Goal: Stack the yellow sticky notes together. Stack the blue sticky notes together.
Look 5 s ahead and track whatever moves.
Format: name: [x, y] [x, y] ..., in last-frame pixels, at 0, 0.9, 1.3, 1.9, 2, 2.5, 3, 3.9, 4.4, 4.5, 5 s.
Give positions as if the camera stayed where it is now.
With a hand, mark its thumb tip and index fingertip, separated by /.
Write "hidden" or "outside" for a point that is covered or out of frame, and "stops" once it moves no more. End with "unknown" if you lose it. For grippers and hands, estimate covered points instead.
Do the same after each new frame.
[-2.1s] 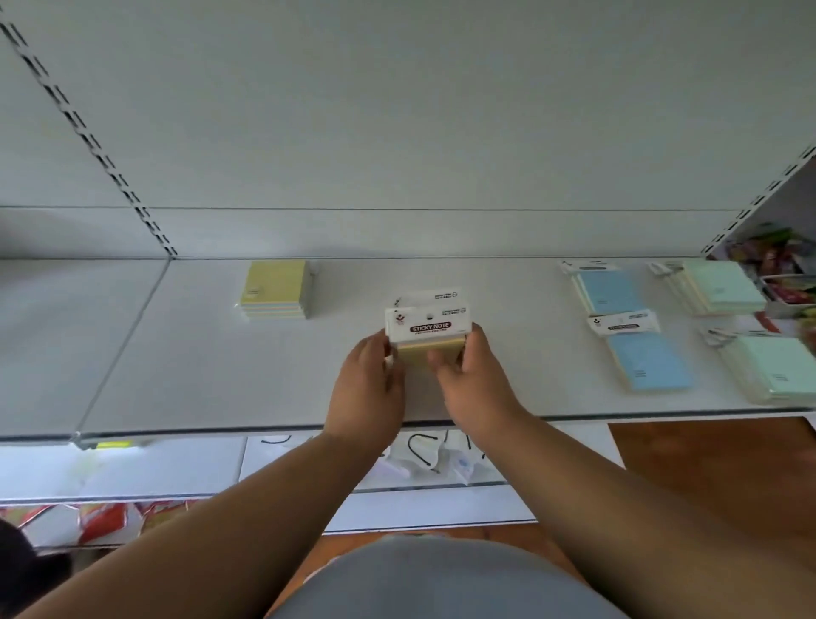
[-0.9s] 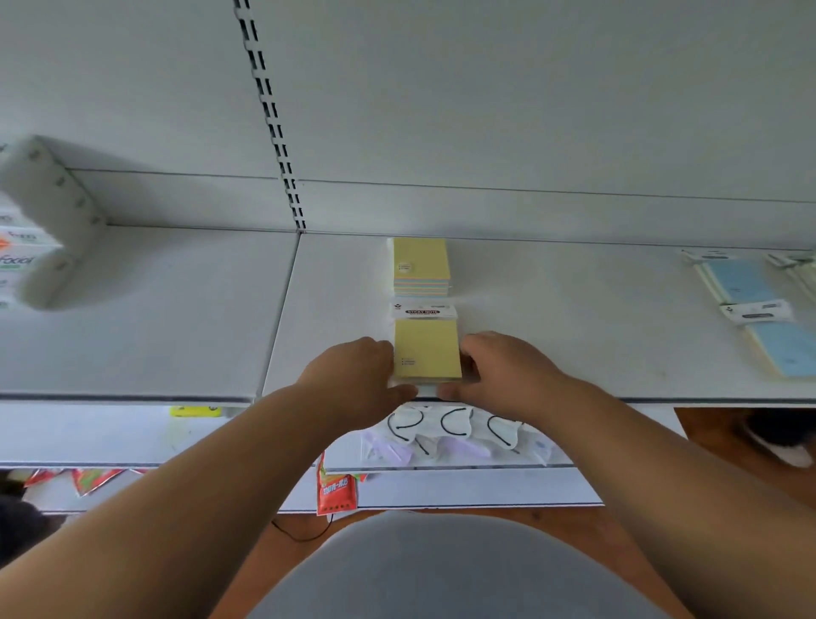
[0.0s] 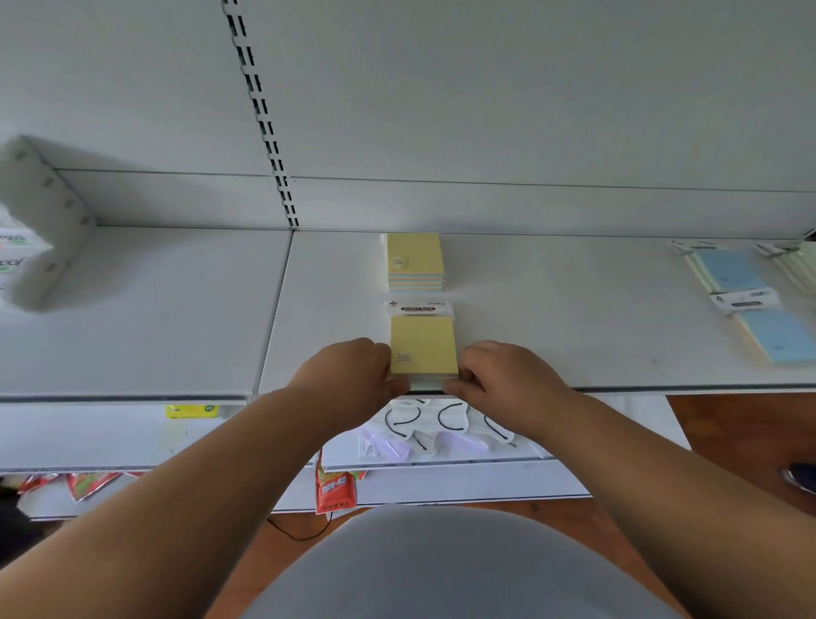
blue sticky note stack: [726, 269] [726, 269] [726, 269] [726, 269] [726, 269] [726, 264] [712, 258] [564, 285] [566, 265] [568, 265] [584, 264]
left hand: [405, 372]/[377, 375] [397, 331]/[388, 311] [401, 329]/[388, 309] [521, 311]/[532, 295] [560, 313]/[570, 299] [700, 298]/[698, 293] [701, 270]/[706, 280] [536, 292]/[525, 285] [542, 272]/[532, 276] [554, 268]/[533, 271] [570, 281]/[549, 271]
right hand: [444, 381]/[473, 384] [456, 308]/[431, 305] [457, 305]/[444, 298] [607, 279]/[601, 266] [637, 287]/[631, 277] [738, 281]/[739, 275] [726, 267]/[730, 241] [585, 285]/[583, 279] [587, 259]/[602, 270] [589, 258]/[598, 269] [604, 286]/[617, 284]

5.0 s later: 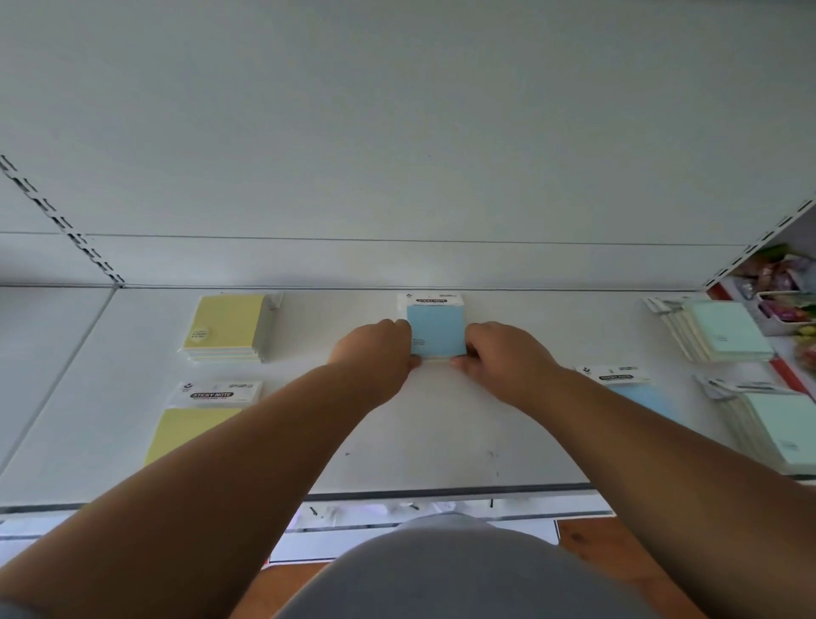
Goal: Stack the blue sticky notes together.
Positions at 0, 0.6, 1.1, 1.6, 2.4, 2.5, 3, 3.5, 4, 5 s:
blue sticky note stack: [641, 397] [641, 397] [641, 397] [641, 397] [626, 413] [632, 414] [559, 406] [477, 420] [463, 436] [464, 433]
left hand: [415, 349]/[397, 336] [415, 350]/[400, 340] [424, 348]/[408, 339] [414, 350]/[408, 347] [582, 418]/[564, 418] [599, 413]/[572, 406] [533, 410]/[523, 387] [443, 425]/[442, 404] [414, 447]/[403, 447] [436, 463]/[420, 452]
right hand: [455, 355]/[471, 352] [462, 356]/[483, 357] [473, 355]/[488, 358] [480, 354]/[491, 360] [638, 396]/[658, 382] [645, 402]/[674, 390] [588, 404]/[593, 385] [509, 422]/[510, 417] [494, 438]/[517, 455] [493, 469]/[513, 464]

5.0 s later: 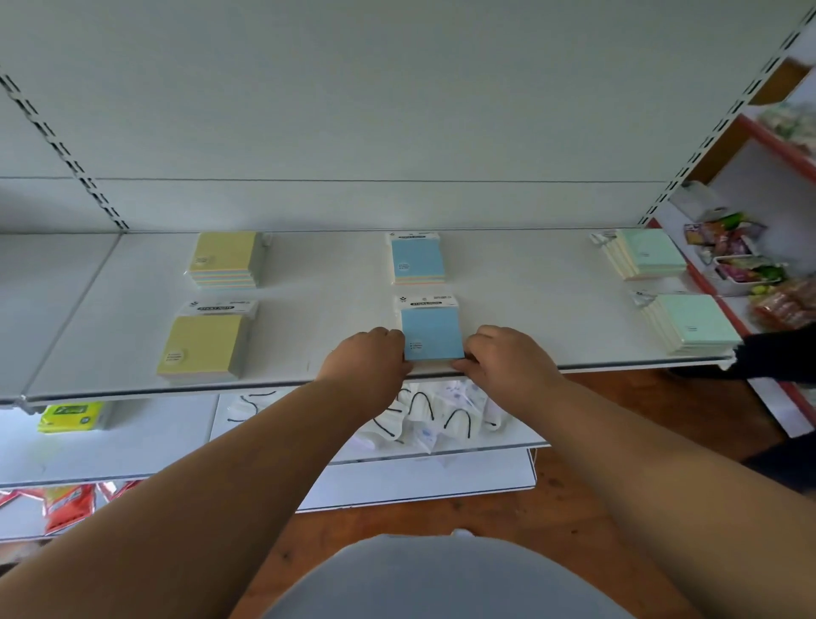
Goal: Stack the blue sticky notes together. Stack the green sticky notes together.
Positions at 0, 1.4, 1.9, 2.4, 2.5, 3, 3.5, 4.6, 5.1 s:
green sticky note stack: [648, 251] [646, 240] [574, 259] [574, 278] [575, 281] [583, 261] [583, 252] stops
left hand: [407, 355]/[394, 350] [651, 250]/[639, 264] [562, 274]/[545, 248] [560, 298]/[551, 247] [557, 300]/[549, 247] [561, 265]/[554, 263] [552, 257]/[543, 270] [560, 271]/[545, 274] [562, 269]/[545, 273]
right hand: [454, 356]/[471, 356] [648, 258]/[652, 261] [586, 269]/[592, 249] [584, 291]/[590, 259] [584, 296]/[589, 264] [603, 257]/[595, 252] [599, 233]/[606, 261] [605, 269]/[623, 274] [608, 271]/[625, 277]

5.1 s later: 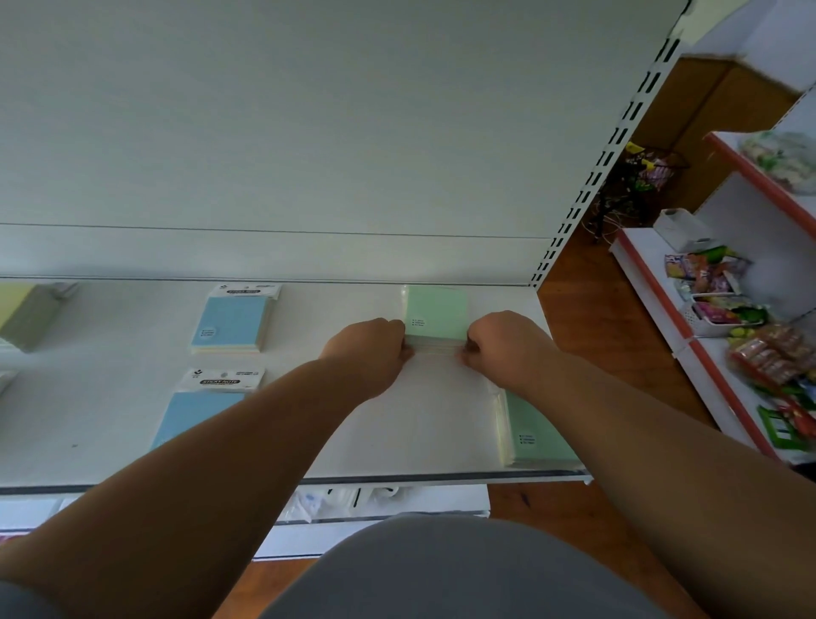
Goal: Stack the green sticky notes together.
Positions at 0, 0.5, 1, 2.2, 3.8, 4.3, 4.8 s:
left hand: [408, 341]/[392, 344] [397, 328]/[390, 304] [408, 303]/[426, 307] [382, 343]/[404, 330] [412, 296]/[416, 306] [414, 298]/[417, 305] [401, 315]/[406, 326]
right hand: [462, 347]/[481, 356] [478, 311]/[472, 307] [472, 265]/[442, 296] [482, 332]/[471, 318] [458, 267]/[452, 301] [463, 271]/[457, 304] [474, 281]/[455, 313]

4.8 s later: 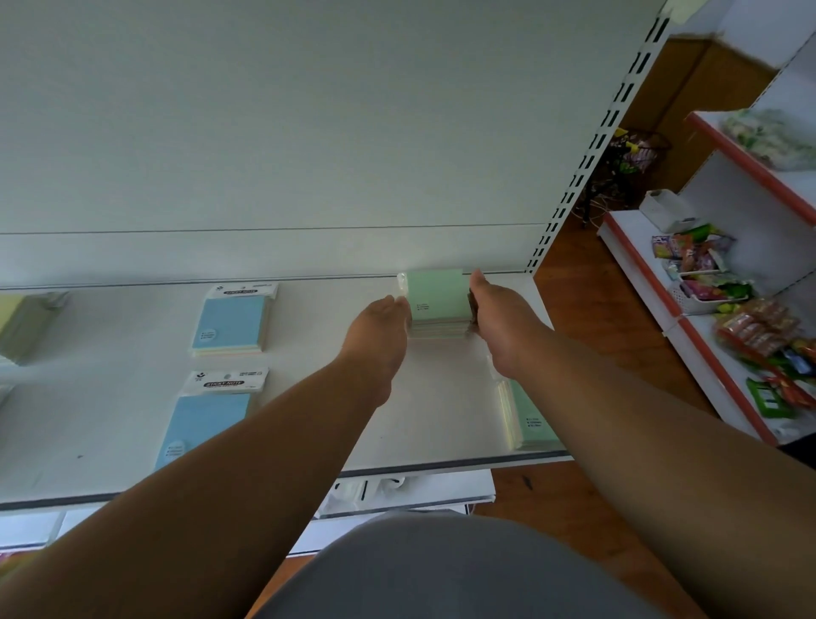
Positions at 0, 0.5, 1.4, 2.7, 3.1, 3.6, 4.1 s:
green sticky note stack: [529, 417] [529, 417] [529, 404] [443, 402] [454, 392] [449, 401] [450, 400]
left hand: [403, 306]/[409, 317] [394, 328]/[401, 338] [529, 395]/[502, 414] [426, 437]/[421, 378] [427, 398]/[428, 418] [418, 422]/[394, 448] [430, 442]/[406, 452]
right hand: [474, 269]/[456, 302] [472, 293]/[469, 316] [537, 376]/[560, 378] [456, 395]/[464, 375] [454, 378]/[456, 384] [470, 410]/[497, 430] [464, 447]/[486, 428]

